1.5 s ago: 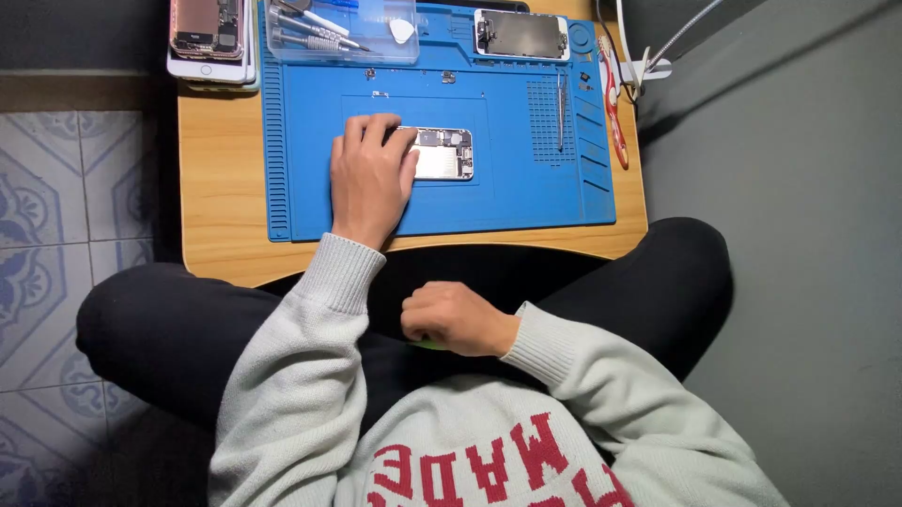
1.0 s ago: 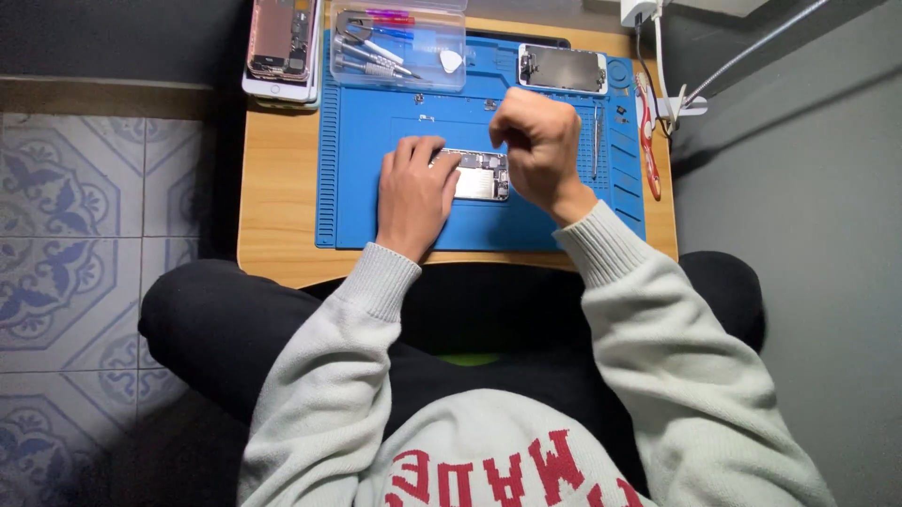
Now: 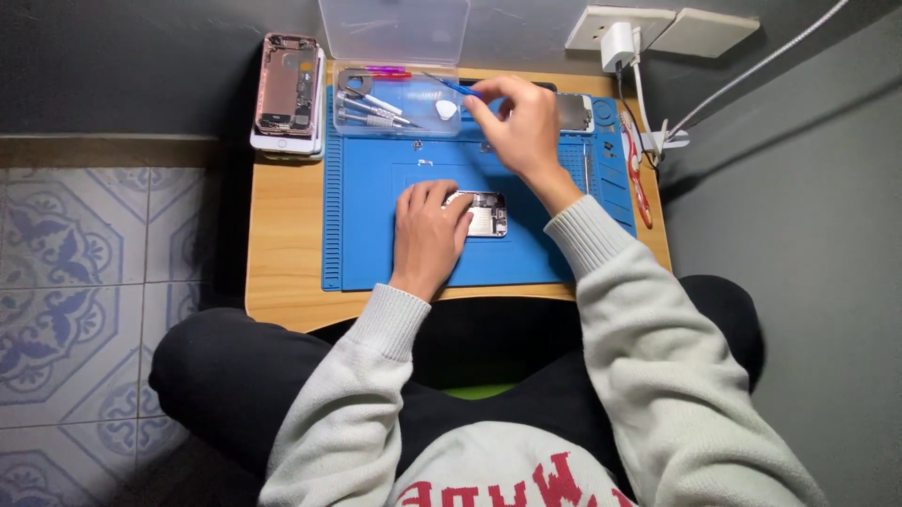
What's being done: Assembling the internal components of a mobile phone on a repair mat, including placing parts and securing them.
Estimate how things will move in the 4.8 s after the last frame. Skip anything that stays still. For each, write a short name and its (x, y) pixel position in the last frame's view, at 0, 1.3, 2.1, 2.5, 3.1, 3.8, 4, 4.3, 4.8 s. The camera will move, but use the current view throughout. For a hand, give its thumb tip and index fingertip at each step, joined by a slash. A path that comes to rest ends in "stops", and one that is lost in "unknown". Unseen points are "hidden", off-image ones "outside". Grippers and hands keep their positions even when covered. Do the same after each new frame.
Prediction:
blue-handled screwdriver: (452, 86) (496, 171) (492, 175) (493, 177) (491, 177) (492, 184) stops
left hand: (466, 212)/(468, 197) (484, 235)/(469, 200) stops
right hand: (469, 99)/(472, 92) (493, 176)/(495, 149) (484, 183)/(493, 154) (485, 184)/(494, 158) (485, 183)/(492, 158) (488, 181)/(492, 167) (489, 181)/(490, 167) stops

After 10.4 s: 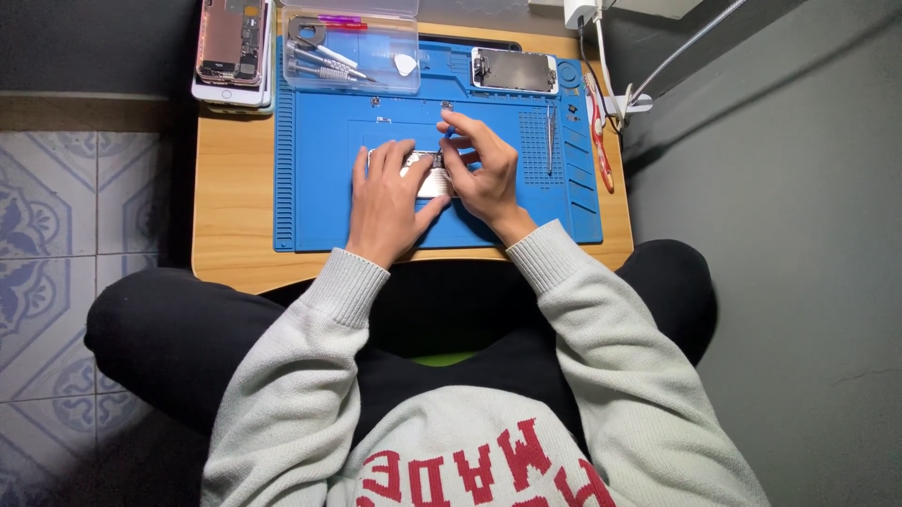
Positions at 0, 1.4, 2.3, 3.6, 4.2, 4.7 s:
blue-handled screwdriver: (444, 139) (467, 140) (442, 72) (344, 40) stops
left hand: (444, 198)/(427, 161) (446, 177)/(440, 175) (437, 174)/(433, 180) (433, 162)/(433, 163) (444, 176)/(441, 176) (444, 178)/(441, 181)
right hand: (442, 138)/(440, 110) (456, 145)/(473, 110) (448, 77)/(458, 75) (396, 41)/(391, 35) (549, 119)/(548, 121) (549, 137)/(547, 130)

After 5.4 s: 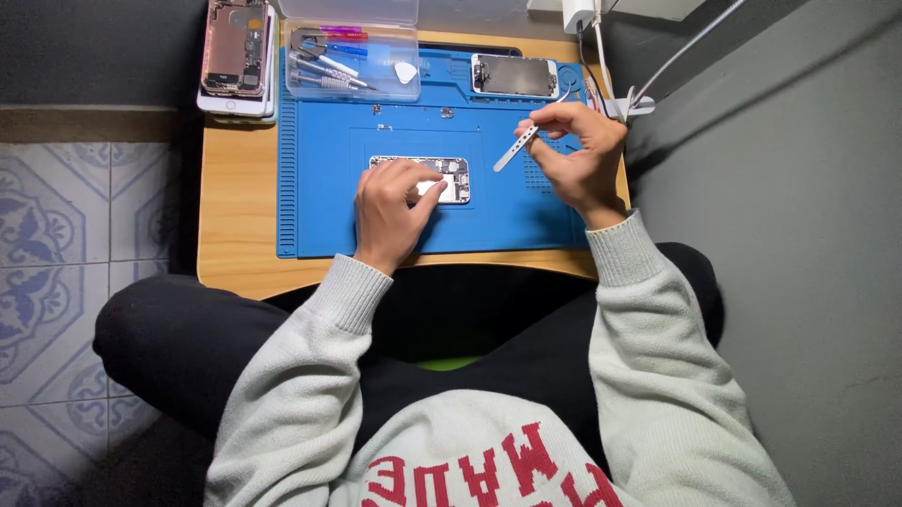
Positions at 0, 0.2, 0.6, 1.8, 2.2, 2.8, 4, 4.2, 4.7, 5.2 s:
curved metal tweezers: (530, 132) (552, 121) (543, 126) (517, 135) (506, 149) (503, 149) (506, 151) (508, 150) (508, 149) (543, 153)
right hand: (523, 129)/(527, 119) (528, 116)/(524, 111) (531, 136)/(532, 140) (489, 144)/(485, 164) (482, 160)/(474, 173) (479, 159)/(470, 173) (481, 160)/(473, 177) (482, 159)/(472, 176) (481, 159)/(471, 173) (512, 156)/(510, 166)

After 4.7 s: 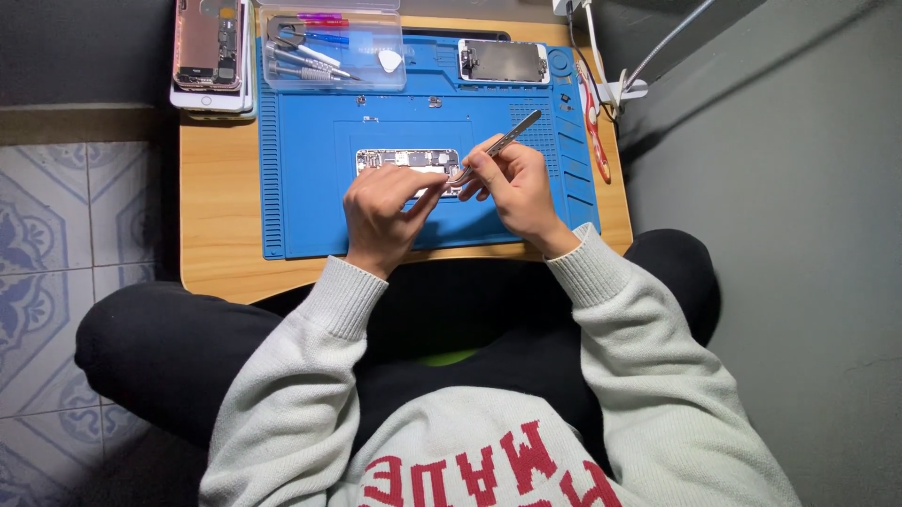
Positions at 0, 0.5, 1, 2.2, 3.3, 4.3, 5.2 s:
curved metal tweezers: (500, 144) (537, 149) (527, 162) (525, 164) (469, 154) (453, 162) (447, 162)
left hand: (442, 179)/(448, 179) (429, 179)/(428, 168) (428, 185)/(417, 161) (427, 187)/(415, 164) (427, 187)/(420, 159) stops
right hand: (473, 154)/(463, 168) (505, 150)/(503, 160) (505, 162)/(499, 168) (503, 164)/(498, 165) (470, 157)/(453, 147) (453, 176)/(444, 166) (450, 165)/(444, 159)

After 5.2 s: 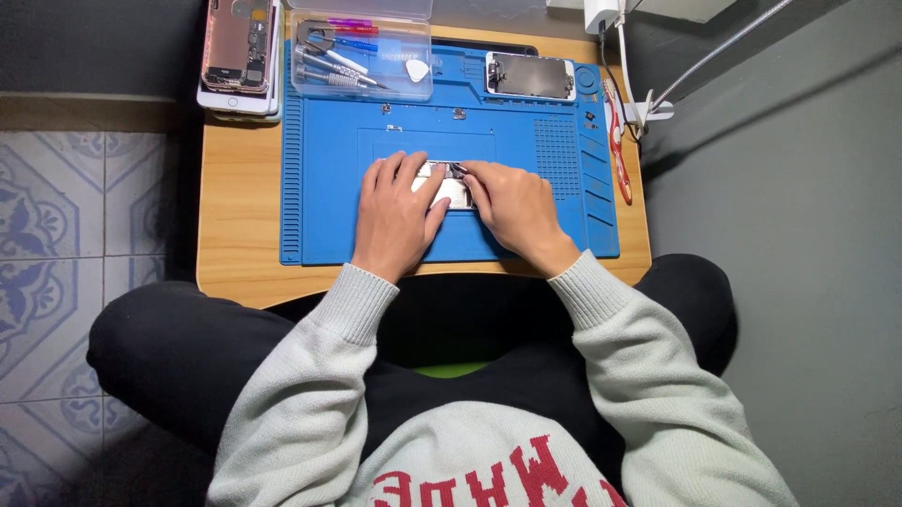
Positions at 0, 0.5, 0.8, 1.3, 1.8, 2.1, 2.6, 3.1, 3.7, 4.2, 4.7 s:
right hand: (470, 176)/(464, 170) (477, 169)/(467, 164) (479, 166)/(473, 169) (482, 166)/(480, 169) (484, 160)/(480, 166) (480, 160)/(479, 166) (485, 159)/(482, 163) (471, 190)/(473, 183) stops

